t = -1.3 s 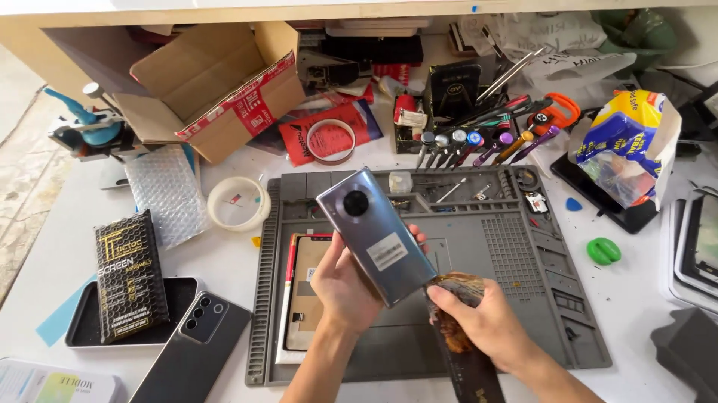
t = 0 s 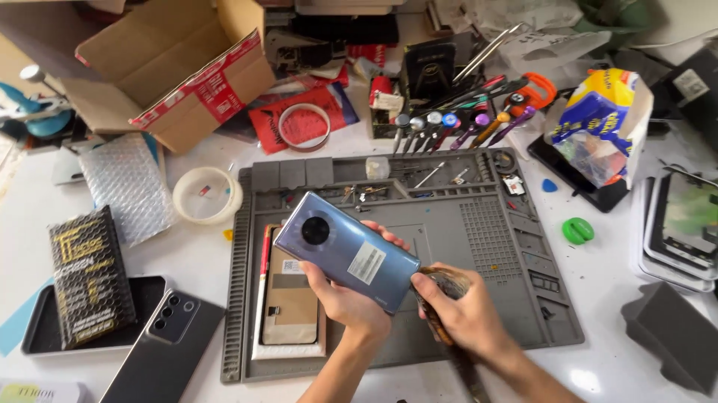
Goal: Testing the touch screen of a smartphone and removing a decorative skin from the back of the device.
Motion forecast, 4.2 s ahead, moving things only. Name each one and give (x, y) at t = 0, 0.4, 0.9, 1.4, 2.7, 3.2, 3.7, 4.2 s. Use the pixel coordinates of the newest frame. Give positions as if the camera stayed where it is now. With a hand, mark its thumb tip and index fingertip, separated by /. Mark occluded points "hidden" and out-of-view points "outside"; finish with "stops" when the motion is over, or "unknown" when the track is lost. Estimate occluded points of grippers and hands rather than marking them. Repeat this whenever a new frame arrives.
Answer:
blue-silver smartphone with round camera: (347, 252) (346, 254) (355, 239) (348, 246) (340, 235) (351, 240) (363, 242) (354, 246)
black and gold decorative phone skin: (452, 338) (453, 336) (466, 342) (459, 341) (425, 344) (435, 360) (454, 355) (449, 344)
left hand: (305, 261)/(370, 227) (305, 268)/(361, 227) (314, 240)/(388, 220) (309, 255)/(372, 220) (298, 244)/(367, 216) (301, 237)/(378, 220) (318, 225)/(400, 223) (307, 236)/(387, 222)
right hand: (415, 275)/(422, 301) (410, 277)/(418, 307) (405, 286)/(424, 315) (401, 277)/(420, 313) (399, 291)/(406, 311) (408, 286)/(429, 317) (401, 287)/(421, 322) (422, 281)/(415, 308)

